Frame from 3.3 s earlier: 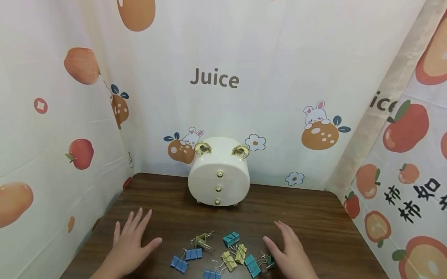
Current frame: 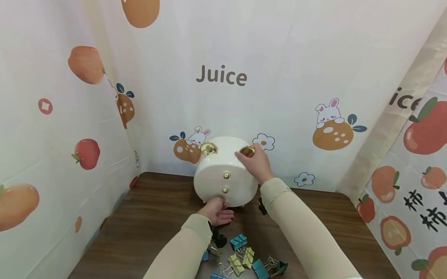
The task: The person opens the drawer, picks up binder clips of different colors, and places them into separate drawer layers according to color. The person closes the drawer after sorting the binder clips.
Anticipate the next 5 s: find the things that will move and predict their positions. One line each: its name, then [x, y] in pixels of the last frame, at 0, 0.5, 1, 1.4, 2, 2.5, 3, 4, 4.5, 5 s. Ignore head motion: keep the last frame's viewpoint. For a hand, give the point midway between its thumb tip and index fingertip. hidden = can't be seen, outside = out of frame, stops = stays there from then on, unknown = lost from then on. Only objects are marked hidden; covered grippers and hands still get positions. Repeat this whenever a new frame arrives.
left hand: [228, 208] [227, 208] [228, 212] [228, 217] [228, 221] [226, 225] [218, 226] [201, 230] [198, 246] [197, 261]

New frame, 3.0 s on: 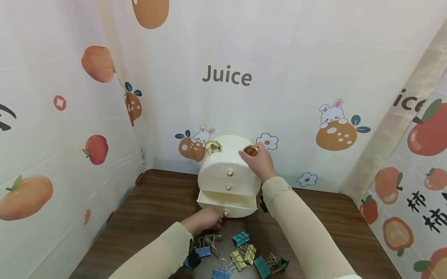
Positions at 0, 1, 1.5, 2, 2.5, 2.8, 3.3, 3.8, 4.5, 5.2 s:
blue binder clip: [193, 264] [193, 264] [193, 262] [193, 260] [191, 258] [188, 256] [189, 249] [193, 240] [208, 208] [221, 192]
left hand: [221, 222] [205, 226] [201, 241] [200, 256] [195, 260] [192, 259] [193, 252] [196, 231] [209, 201] [221, 192]

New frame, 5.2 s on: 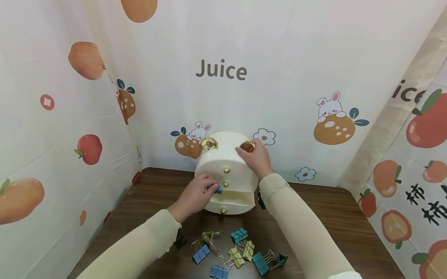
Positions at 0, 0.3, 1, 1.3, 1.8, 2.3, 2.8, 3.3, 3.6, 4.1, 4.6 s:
blue binder clip: [218, 190] [219, 193] [221, 200] stops
left hand: [218, 189] [219, 195] [219, 202] [220, 204] [220, 199] [212, 197] [195, 215] [198, 234] [200, 241] [204, 251] [202, 252]

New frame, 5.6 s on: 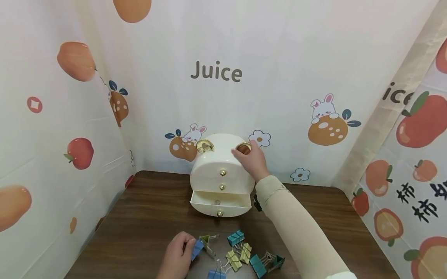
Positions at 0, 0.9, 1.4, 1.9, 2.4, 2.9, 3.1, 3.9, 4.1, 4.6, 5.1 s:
blue binder clip: [197, 249] [208, 230] [218, 208] [232, 194] [235, 197] [236, 203] hidden hidden hidden [230, 203] [230, 203]
left hand: [193, 245] [207, 229] [219, 208] [233, 194] [237, 197] [238, 205] [237, 208] [239, 209] [241, 208] [255, 225] [267, 237]

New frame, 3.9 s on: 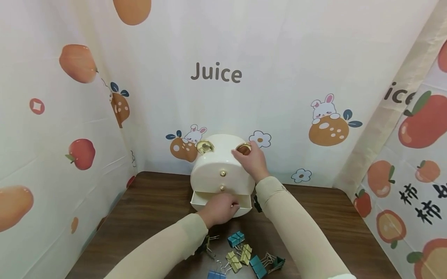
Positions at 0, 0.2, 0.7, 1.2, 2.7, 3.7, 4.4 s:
teal binder clip: [258, 267] [258, 267] [258, 267] [258, 267] [250, 250] [220, 236] [213, 237]
left hand: [239, 210] [242, 209] [255, 226] [267, 238] [251, 255] [221, 239] [244, 249]

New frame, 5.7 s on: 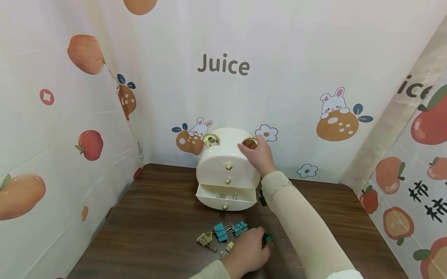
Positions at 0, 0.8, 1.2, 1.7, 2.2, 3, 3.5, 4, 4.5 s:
blue binder clip: [221, 269] [221, 269] [221, 269] [221, 269] [221, 269] [226, 271] [223, 274] [224, 271] [229, 239]
dark teal binder clip: [267, 239] [229, 227] [216, 229] [215, 234] [216, 240] [214, 238] [214, 238] [214, 238] hidden
left hand: [270, 245] [237, 229] [220, 231] [219, 234] [219, 245] [226, 272] outside [223, 277] [230, 243]

